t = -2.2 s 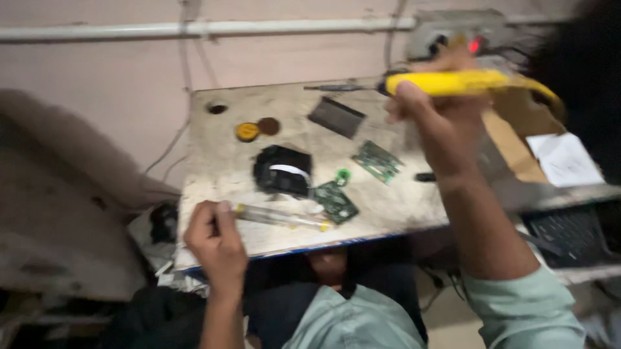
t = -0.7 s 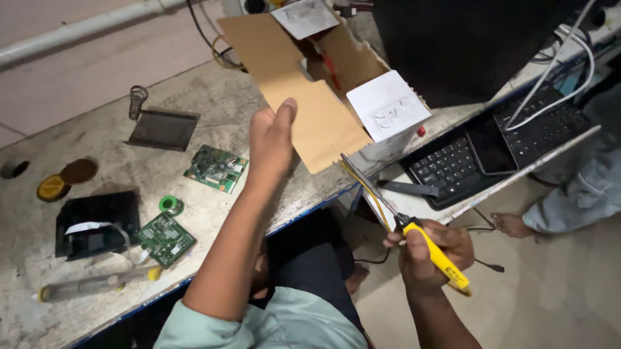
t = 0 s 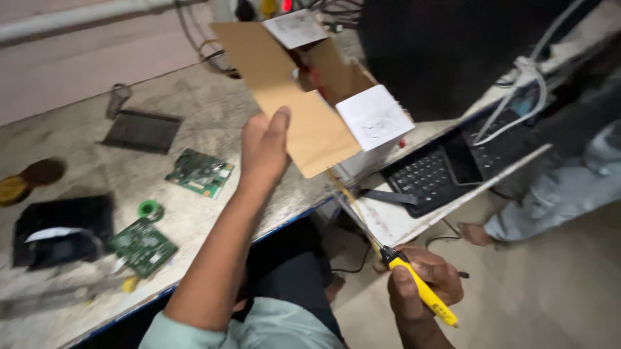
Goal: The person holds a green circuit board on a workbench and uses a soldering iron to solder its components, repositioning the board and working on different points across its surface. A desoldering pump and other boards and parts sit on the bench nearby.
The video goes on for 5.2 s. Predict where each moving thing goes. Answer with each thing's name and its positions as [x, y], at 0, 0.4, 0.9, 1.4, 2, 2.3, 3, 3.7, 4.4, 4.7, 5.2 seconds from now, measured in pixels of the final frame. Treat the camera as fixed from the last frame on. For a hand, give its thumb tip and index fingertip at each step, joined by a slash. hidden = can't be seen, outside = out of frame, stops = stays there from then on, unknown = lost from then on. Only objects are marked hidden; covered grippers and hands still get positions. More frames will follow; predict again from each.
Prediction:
yellow soldering iron: [400, 266] [376, 265] [355, 257] [399, 261] [384, 231] [393, 224] [403, 240] [396, 239] [410, 231] [418, 223] [415, 223]
left hand: [284, 110]/[291, 130] [276, 110]/[282, 136] [275, 111]/[288, 129] [281, 111]/[285, 130] [284, 105]/[299, 117] [284, 108]/[300, 125] stops
right hand: [405, 268]/[421, 267] [357, 265]/[384, 271] [356, 274]/[365, 279] [403, 264]/[412, 261] [401, 227]/[403, 234] [414, 219]/[407, 226] [410, 245]/[426, 237] [406, 254]/[420, 254] [444, 226]/[425, 226] [448, 215]/[420, 218] [437, 241]/[434, 228]

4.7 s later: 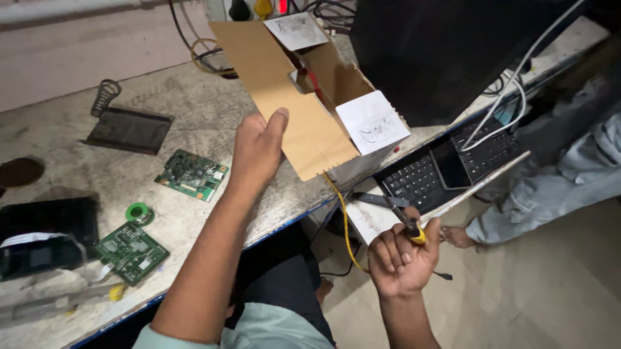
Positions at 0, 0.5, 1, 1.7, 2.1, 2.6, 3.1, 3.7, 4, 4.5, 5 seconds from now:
yellow soldering iron: [411, 227] [409, 227] [407, 244] [386, 208] [400, 234] [420, 204] [306, 158] [306, 186] [300, 184] [314, 179] [317, 180]
green circuit board with white ribbon cable: [132, 253] [132, 253] [132, 253] [132, 253] [132, 253] [132, 253] [132, 253] [132, 253] [132, 253] [126, 244] [105, 233]
open cardboard box: [315, 97] [317, 96] [320, 96] [316, 98] [314, 96] [326, 105] stops
left hand: [282, 109]/[296, 124] [284, 109]/[293, 126] [284, 110]/[294, 125] [279, 111]/[288, 127] [275, 112]/[288, 125] [155, 181]/[171, 211] outside [143, 294]/[103, 227] [149, 295]/[104, 238] [127, 300]/[109, 204] [92, 284]/[89, 190]
right hand: [440, 219]/[414, 222] [430, 244]/[427, 231] [412, 264]/[432, 268] [389, 223]/[401, 229] [404, 247]/[416, 259] [441, 227]/[418, 217] [329, 160]/[333, 152] [321, 195]/[327, 182] [311, 192]/[320, 185] [327, 190]/[328, 174] [333, 186]/[327, 178]

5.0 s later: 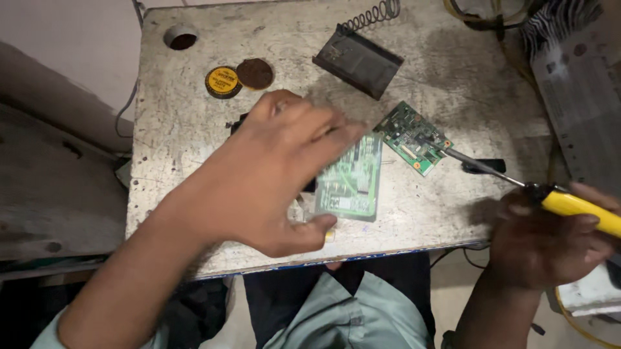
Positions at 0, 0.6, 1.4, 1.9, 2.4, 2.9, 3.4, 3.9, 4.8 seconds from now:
yellow soldering iron: [553, 200] [524, 202] [544, 180] [410, 147] [434, 110] [522, 159] [504, 207] [485, 216] [493, 207]
green circuit board with white ribbon cable: [348, 178] [331, 185] [339, 193] [339, 214] [336, 157] [329, 136] [323, 135] [322, 145] [327, 149]
left hand: [320, 224]/[353, 127] [305, 228]/[337, 147] [320, 240]/[335, 160] [320, 257]/[331, 196] [317, 207]/[323, 197] [302, 168]/[309, 165] [292, 157]/[287, 131] [290, 167]/[287, 144] [294, 171]/[288, 147]
right hand: [587, 220]/[567, 201] [561, 205]/[539, 204] [526, 237]/[522, 197] [370, 185]/[395, 165] [380, 138]/[423, 130] [554, 205]/[537, 145] [514, 226]/[529, 222] [489, 235]/[499, 225] [510, 216]/[518, 216]

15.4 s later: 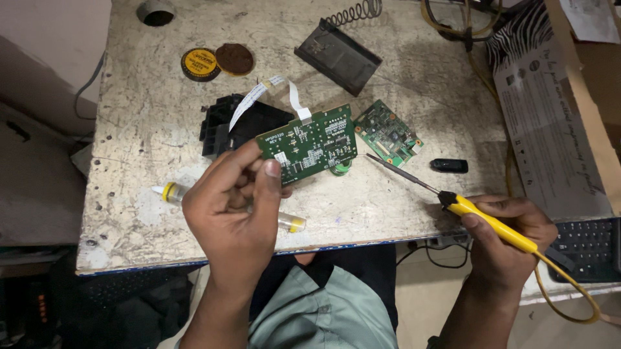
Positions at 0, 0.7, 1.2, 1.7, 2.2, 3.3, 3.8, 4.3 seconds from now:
yellow soldering iron: [458, 204] [457, 204] [461, 206] [481, 212] [506, 223] [446, 234] [477, 221] [469, 215]
green circuit board with white ribbon cable: [308, 144] [308, 145] [309, 145] [306, 145] [313, 155] [324, 171] [324, 173] [330, 194]
left hand: [274, 162]/[271, 138] [275, 164]/[273, 138] [275, 163]/[272, 139] [274, 164]/[271, 140] [280, 167]/[279, 143] [302, 173]/[300, 149] [309, 180]/[309, 155] [301, 223]/[313, 195]
right hand: [470, 215]/[483, 216] [470, 215]/[481, 216] [478, 218]/[487, 217] [503, 229]/[512, 224] [527, 249]/[529, 232] [453, 252]/[470, 237] [489, 238]/[495, 229] [480, 239]/[489, 230]

